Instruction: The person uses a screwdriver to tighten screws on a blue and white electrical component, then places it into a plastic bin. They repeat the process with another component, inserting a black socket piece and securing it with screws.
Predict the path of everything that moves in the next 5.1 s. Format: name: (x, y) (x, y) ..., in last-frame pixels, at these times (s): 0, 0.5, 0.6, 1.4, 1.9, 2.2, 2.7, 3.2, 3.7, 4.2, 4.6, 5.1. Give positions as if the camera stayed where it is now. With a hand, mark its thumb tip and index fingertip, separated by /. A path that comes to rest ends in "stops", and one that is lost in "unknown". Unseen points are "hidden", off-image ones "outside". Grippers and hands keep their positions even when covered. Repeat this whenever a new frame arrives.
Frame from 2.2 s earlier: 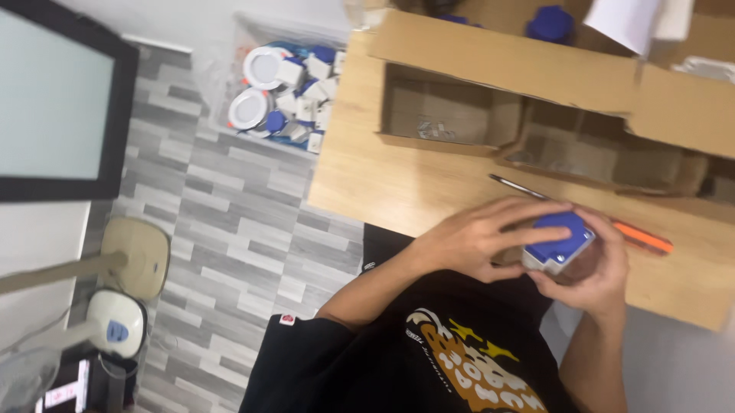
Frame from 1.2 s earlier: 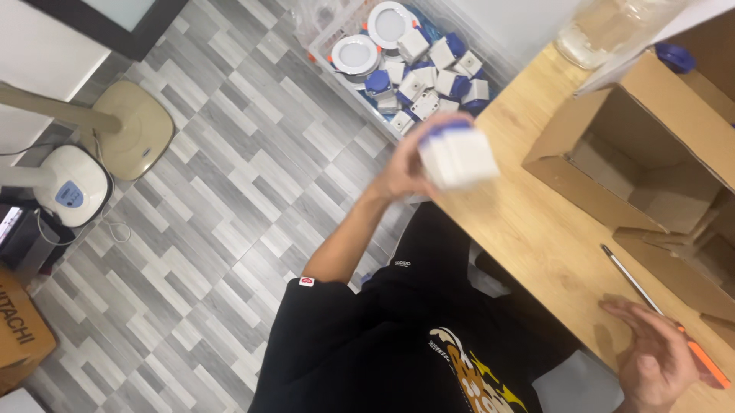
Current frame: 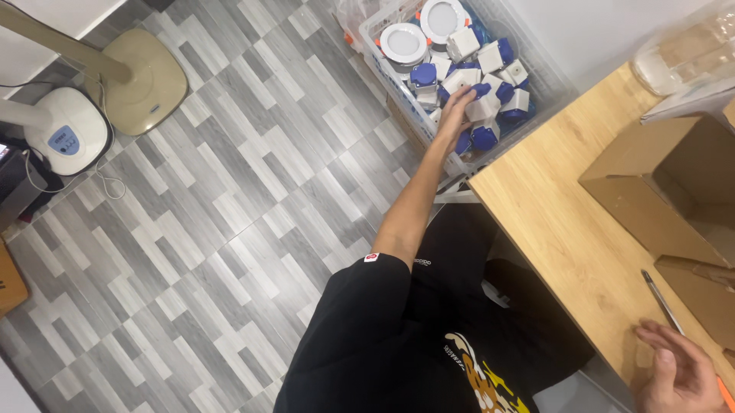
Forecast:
blue-lidded black socket insert: outside outside outside hidden hidden outside (702, 377) (654, 339) (636, 329) (635, 329) (632, 328) (638, 329)
left hand: (475, 91)/(472, 85) (536, 46)/(533, 37) (616, 26)/(614, 10) outside outside outside outside (668, 371)/(691, 345) (642, 358)/(689, 334) (639, 359)/(689, 331) (638, 362)/(683, 329) (648, 369)/(693, 332)
right hand: (662, 346)/(662, 328) (637, 358)/(646, 344) (642, 363)/(653, 349) (670, 382)/(687, 373) (669, 362)/(682, 353) (672, 369)/(681, 355) (683, 376)/(700, 363) outside outside outside outside outside

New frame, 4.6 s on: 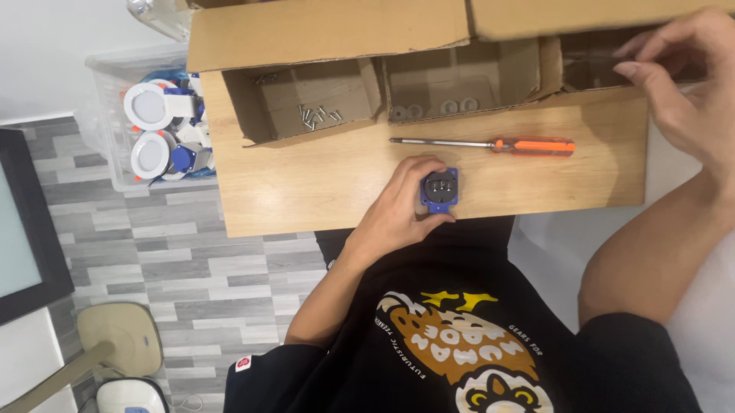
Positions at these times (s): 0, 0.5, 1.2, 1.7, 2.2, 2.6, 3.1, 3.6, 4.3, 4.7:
black rubber gasket: hidden (585, 132) (459, 194) (445, 188) (446, 185) stops
left hand: (455, 220)/(442, 169) (459, 223)/(446, 167) (432, 197)/(448, 204) (436, 194)/(440, 196) (436, 190)/(442, 193) (435, 188)/(442, 193) (432, 186)/(441, 193) (434, 189)/(437, 194) (431, 190)/(433, 190) (428, 196)/(432, 196)
right hand: (622, 58)/(647, 53) (612, 119)/(666, 92) (466, 180)/(453, 174) (461, 206)/(465, 195) (461, 189)/(458, 189) (460, 187)/(458, 189) (458, 184)/(457, 185) (456, 180)/(454, 181) (461, 188)/(458, 190) (459, 193)/(456, 194)

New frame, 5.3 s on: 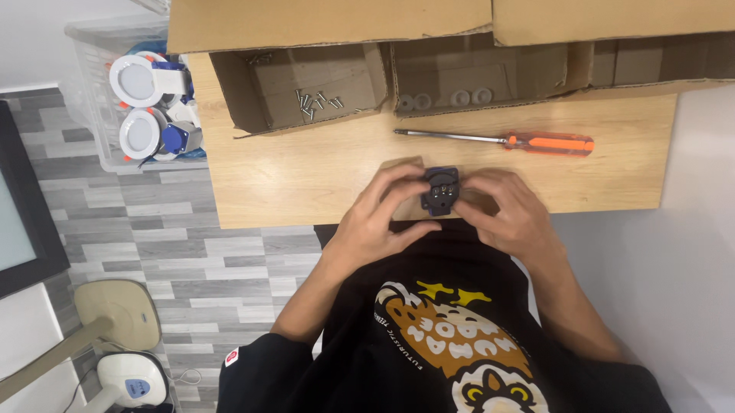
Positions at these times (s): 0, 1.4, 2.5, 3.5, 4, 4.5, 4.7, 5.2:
blue-lidded black socket insert: (441, 192) (415, 202) (397, 197) (370, 190) (388, 204) (422, 203) stops
black rubber gasket: (441, 190) (408, 206) (394, 200) (368, 190) hidden hidden hidden hidden
white socket housing: hidden outside (536, 93) (424, 194) (421, 200) stops
left hand: (438, 221)/(431, 182) (429, 235)/(396, 182) (404, 228)/(383, 181) (375, 224)/(358, 162) (401, 229)/(374, 181) (427, 226)/(425, 190) stops
right hand: (465, 194)/(450, 200) outside (531, 139)/(606, 39) (417, 219)/(426, 161) (421, 216)/(420, 165) (423, 216)/(425, 170) stops

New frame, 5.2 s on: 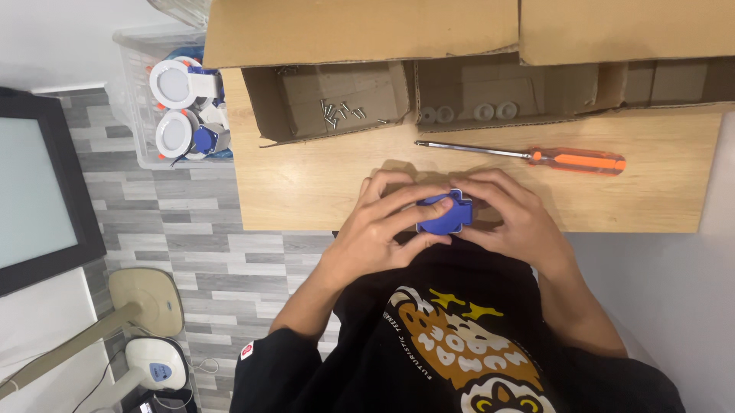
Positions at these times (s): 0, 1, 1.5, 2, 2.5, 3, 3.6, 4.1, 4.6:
small white rubber grommet: (446, 114) (446, 114) (446, 114) (446, 114) hidden hidden (575, 185) (529, 214) (489, 213)
left hand: (452, 235)/(452, 206) (461, 237)/(458, 210) (450, 189)/(446, 184) (421, 161)/(439, 166) (435, 180)/(437, 179) (437, 177)/(439, 176) (406, 170)/(437, 157) (454, 249)/(442, 205) (451, 235)/(448, 204)
right hand: (444, 226)/(449, 181) (464, 245)/(461, 191) (526, 220)/(546, 175) (492, 147)/(480, 113) (452, 133)/(444, 123) (455, 131)/(448, 123) (548, 218)/(580, 184) (527, 228)/(536, 212) (490, 223)/(495, 207)

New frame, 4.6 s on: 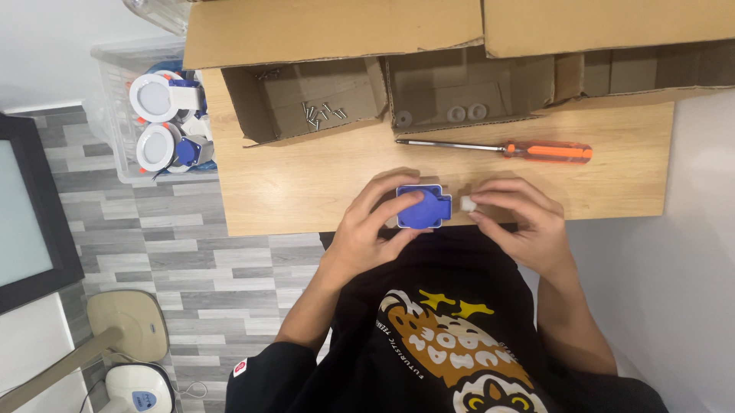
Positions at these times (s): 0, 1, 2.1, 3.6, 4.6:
blue-lidded black socket insert: (424, 208) (434, 231) (439, 245) (432, 211) (420, 211)
white socket housing: (421, 205) (436, 204) (442, 214) (429, 209) (418, 212)
small white rubber grommet: (467, 203) (467, 212) (471, 223) hidden hidden
orange-handled screwdriver: (510, 149) (510, 149) (510, 149) (541, 171) (305, 94)
left hand: (432, 224)/(426, 193) (437, 236)/(437, 227) (440, 247)/(442, 247) (442, 229)/(429, 198) (432, 228)/(423, 196)
right hand: (469, 211)/(473, 195) (467, 219)/(467, 207) (482, 235)/(475, 211) (604, 187)/(626, 164) (334, 114)/(333, 93)

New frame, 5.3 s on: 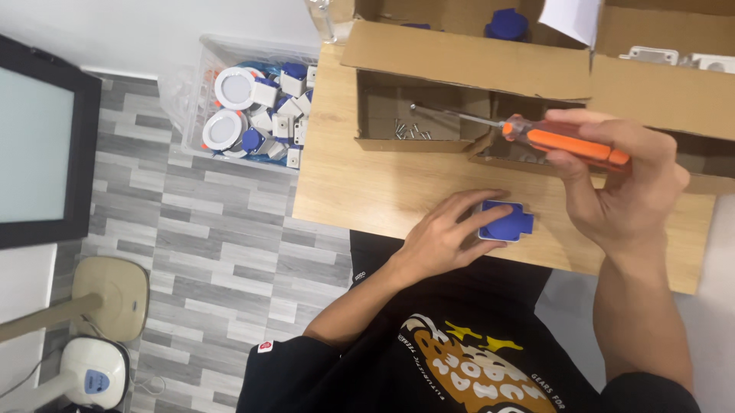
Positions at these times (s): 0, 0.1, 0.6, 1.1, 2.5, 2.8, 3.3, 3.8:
white socket housing: (500, 223) (499, 224) (502, 228) (502, 228) (501, 231) (498, 234) (491, 235) (492, 235)
orange-handled screwdriver: (510, 128) (515, 131) (587, 146) (617, 203) (652, 254) (632, 247) (613, 242) (616, 240)
small metal screw: (413, 107) (413, 107) (443, 115) (445, 174) (533, 237) (536, 236) (541, 233) (542, 233)
left hand: (505, 245)/(507, 209) (507, 250)/(506, 209) (455, 206)/(445, 180) (451, 180)/(446, 164) (515, 258)/(533, 222) (502, 246)/(532, 222) (494, 248)/(529, 220) (495, 247)/(529, 219)
right hand: (561, 154)/(595, 133) (568, 155)/(603, 140) (664, 169)/(703, 157) (726, 233)/(720, 198) outside/(696, 226) (719, 278)/(675, 221) (641, 271)/(648, 219) (573, 277)/(703, 212)

